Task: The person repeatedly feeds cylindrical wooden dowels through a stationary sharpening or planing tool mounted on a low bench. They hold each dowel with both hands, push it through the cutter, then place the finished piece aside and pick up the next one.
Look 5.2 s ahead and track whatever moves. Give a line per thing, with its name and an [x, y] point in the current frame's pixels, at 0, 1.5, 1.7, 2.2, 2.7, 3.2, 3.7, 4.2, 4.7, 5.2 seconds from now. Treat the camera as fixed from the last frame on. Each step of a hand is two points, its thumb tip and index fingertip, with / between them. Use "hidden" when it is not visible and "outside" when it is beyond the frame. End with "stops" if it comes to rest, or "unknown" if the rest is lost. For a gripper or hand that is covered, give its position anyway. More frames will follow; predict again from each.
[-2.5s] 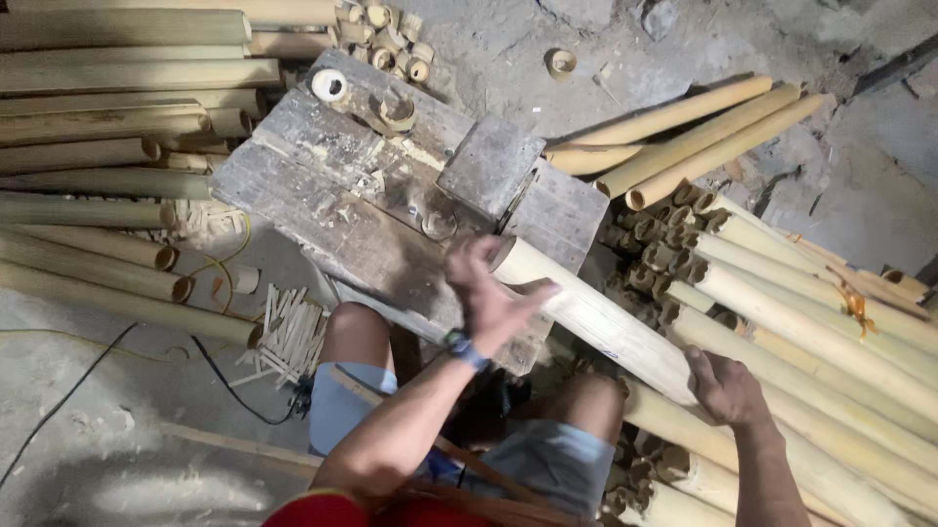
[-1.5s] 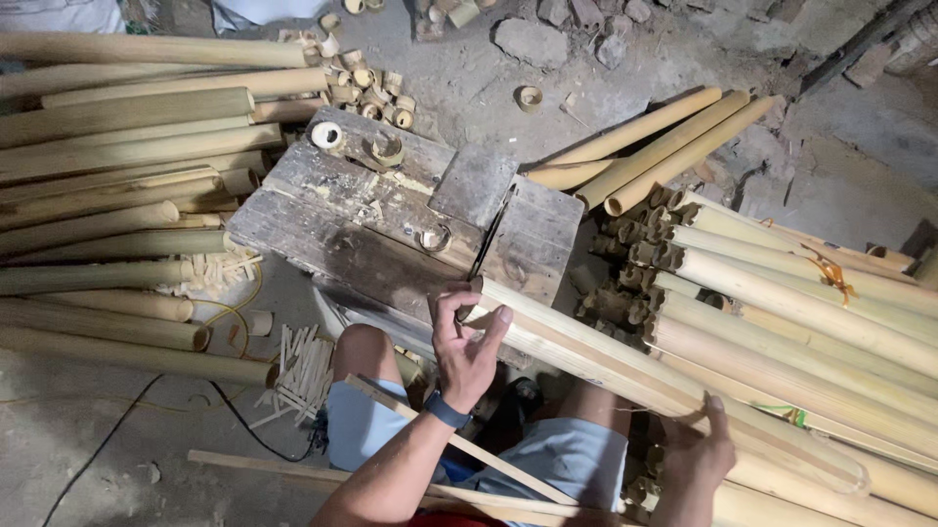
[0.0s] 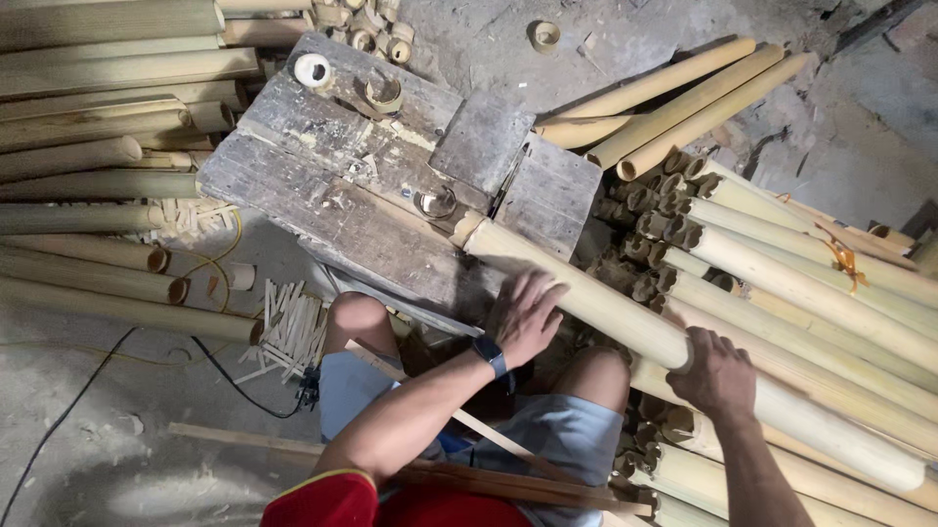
pale greenish bamboo tube: [689, 351] [677, 323] [682, 323] [687, 317] [721, 389] [816, 458] [794, 446] [455, 183] [184, 70] [184, 70]
thin bamboo measuring stick: hidden hidden [676, 330] [719, 380] [769, 437] [662, 482] [709, 455] [720, 288] [642, 277] [663, 366]
short pale bamboo ring: hidden hidden hidden [468, 217] [452, 245] [452, 245] [452, 245] [452, 245] [452, 245] [448, 223]
left hand: [559, 325]/[561, 286] [563, 286]/[576, 244] [571, 297]/[587, 249] [563, 293]/[580, 245] [510, 398]/[519, 344] [614, 525]/[594, 475] [601, 518]/[589, 452] [484, 370]/[468, 332] [238, 68]/[216, 62] [438, 229]/[438, 230]
right hand: [679, 379]/[693, 338] [666, 349]/[698, 320] [669, 354]/[708, 333] [673, 347]/[694, 306] [706, 416]/[759, 408] [634, 475]/[633, 475] [639, 474]/[642, 464] [663, 419]/[660, 404] [650, 410]/[642, 406] [680, 490]/[670, 490]

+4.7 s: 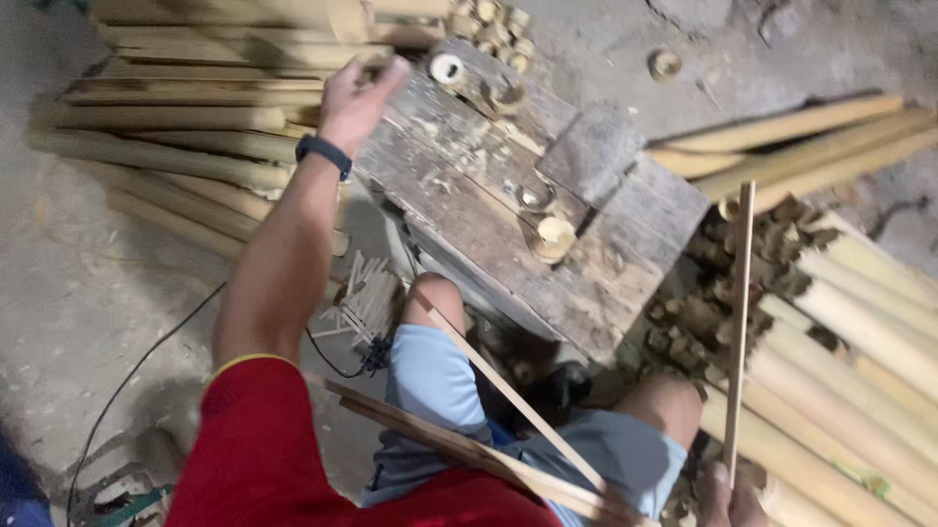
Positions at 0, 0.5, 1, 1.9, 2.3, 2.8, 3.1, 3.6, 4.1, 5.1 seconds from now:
tan bamboo tube: hidden hidden hidden [707, 438] [714, 433] [800, 437] [797, 409] [802, 390] [796, 383] [812, 393]
thin bamboo measuring stick: [739, 329] [749, 427] outside [727, 428] [719, 420] [803, 430] [799, 403] [812, 385] [784, 403] hidden
left hand: [403, 68]/[384, 61] [537, 239]/[536, 241] [744, 412]/[755, 366] [520, 352]/[539, 306] [563, 352]/[565, 337] [654, 370]/[677, 341] [656, 335]/[680, 316] [668, 325]/[690, 297] [659, 316]/[682, 276] [657, 326]/[673, 275]
right hand: [725, 471]/[713, 465] outside outside [757, 476]/[763, 452] [736, 461]/[763, 416] [762, 443]/[795, 409] [764, 415]/[798, 384] [773, 413]/[801, 371] [767, 407]/[804, 384] [786, 407]/[821, 393]

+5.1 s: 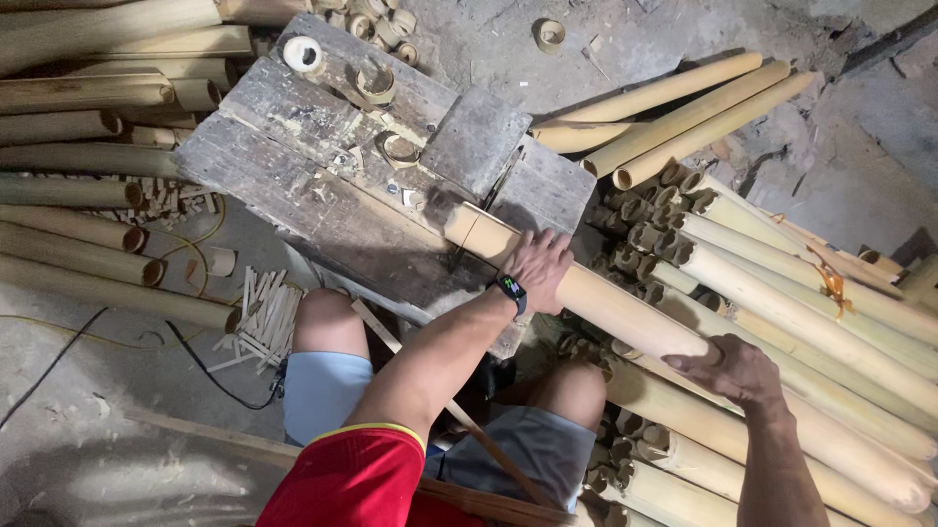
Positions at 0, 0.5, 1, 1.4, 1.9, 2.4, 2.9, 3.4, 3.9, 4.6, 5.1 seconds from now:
tan bamboo tube: [689, 351] [710, 373] [653, 416] [639, 414] [643, 428] [664, 335] [684, 250] [566, 356] [649, 380] [660, 356] [650, 350]
thin bamboo measuring stick: hidden hidden [692, 393] [634, 418] [635, 429] [697, 491] outside [584, 374] [632, 396] [644, 366] [667, 337]
flat pale bamboo strip: [457, 413] [457, 413] [457, 413] [457, 413] [457, 413] [457, 413] [428, 432] [398, 485] stops
short tan bamboo ring: [460, 224] [436, 212] [436, 212] [436, 212] [436, 212] [421, 151] hidden hidden hidden hidden hidden
left hand: [551, 307]/[561, 253] [569, 291]/[559, 234] [495, 340]/[430, 268] [482, 333]/[448, 302] [473, 368]/[439, 333] [423, 167]/[412, 162] [426, 419]/[406, 423] [491, 328]/[482, 277] [537, 275]/[531, 282] [552, 326]/[568, 282] [551, 313]/[566, 264]
right hand: [670, 366]/[699, 346] [691, 348]/[703, 369] [716, 411]/[716, 404] [660, 416]/[662, 391] [678, 421]/[660, 402] outside [715, 477]/[747, 410] [650, 478]/[618, 410] [630, 403]/[659, 355] [634, 383]/[658, 327] [641, 380]/[679, 339]

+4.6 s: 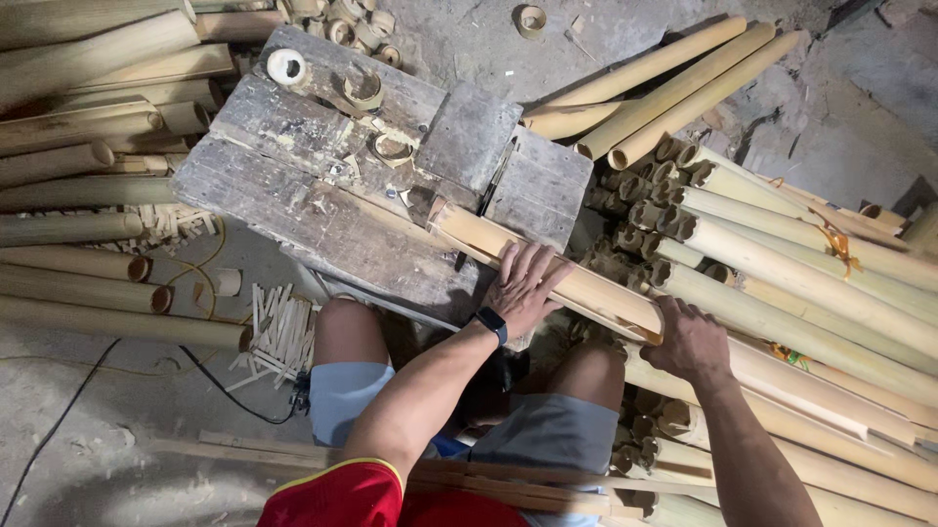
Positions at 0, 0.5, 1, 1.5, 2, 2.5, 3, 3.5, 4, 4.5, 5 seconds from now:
tan bamboo tube: [667, 325] [657, 321] [664, 323] [680, 318] [692, 328] [640, 433] [646, 439] [688, 457] [642, 271] [654, 254] [630, 205]
thin bamboo measuring stick: [652, 337] [672, 307] [676, 319] [680, 332] [685, 346] [632, 411] [654, 438] [755, 462] outside [693, 516] [697, 456]
left hand: [559, 307]/[571, 262] [557, 295]/[567, 245] [561, 298]/[563, 240] [578, 300]/[572, 244] [554, 305]/[565, 253] [447, 367]/[449, 328] [494, 229]/[492, 153] [467, 413]/[496, 358] [581, 379]/[565, 339] [592, 366]/[583, 327] [571, 364]/[563, 336]
right hand: [644, 354]/[663, 297] [650, 351]/[684, 307] [662, 357]/[686, 311] [671, 331]/[689, 315] [674, 324]/[706, 313] [658, 428]/[659, 404] [682, 453]/[685, 440] [718, 456]/[767, 474] outside outside [741, 519]/[721, 523]

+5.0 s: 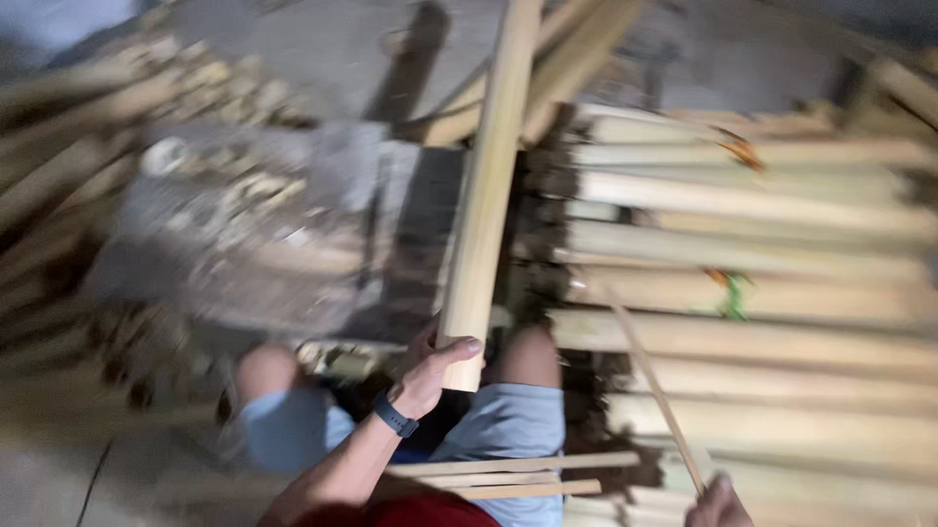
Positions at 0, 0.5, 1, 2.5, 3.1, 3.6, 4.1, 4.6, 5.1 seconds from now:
tan bamboo tube: [490, 176] [36, 177] hidden hidden hidden hidden hidden hidden hidden
cream bamboo tube: hidden hidden hidden [524, 359] [571, 331] [592, 292] [588, 278] [595, 264] [600, 257]
thin bamboo measuring stick: [667, 410] [649, 397] [630, 384] [533, 347] [572, 318] [595, 283] [588, 266] [595, 272] [602, 277]
left hand: [473, 346]/[470, 321] [182, 225]/[172, 221] [417, 217]/[415, 181] [316, 347]/[331, 321] [381, 297]/[351, 260] [448, 283]/[452, 247] [455, 273]/[451, 229] [472, 279]/[455, 222] [464, 269]/[460, 223]

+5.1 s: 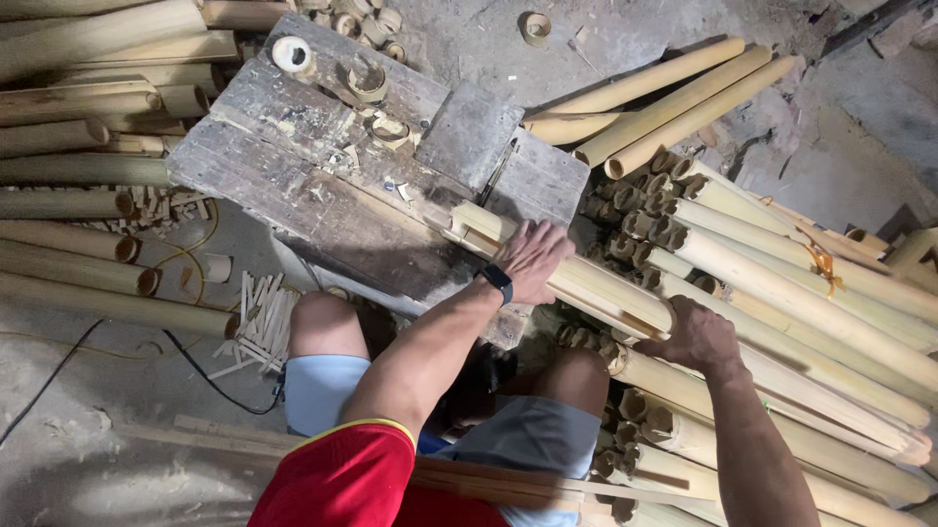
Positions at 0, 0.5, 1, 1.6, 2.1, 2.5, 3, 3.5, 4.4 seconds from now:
cream bamboo tube: [686, 329] [683, 334] [682, 339] [651, 397] [639, 420] [637, 419] [634, 424] [637, 398] [641, 359]
thin bamboo measuring stick: [682, 348] [690, 322] hidden hidden [729, 408] [634, 424] [637, 434] [632, 411] [625, 376]
wide hollow bamboo ring: hidden hidden [462, 220] [442, 163] stops
left hand: [547, 293]/[559, 249] [552, 296]/[562, 242] [553, 304]/[563, 256] [483, 313]/[451, 257] [455, 347]/[433, 312] [457, 340]/[432, 314] [446, 353]/[428, 342] [534, 371]/[506, 297] [556, 306]/[546, 308]
right hand: [635, 351]/[666, 303] [639, 344]/[662, 306] [649, 308]/[663, 329] [667, 373]/[666, 384] [725, 398]/[725, 392] [632, 403]/[637, 385] [709, 452]/[678, 442] [922, 478]/outside [620, 384]/[647, 340]

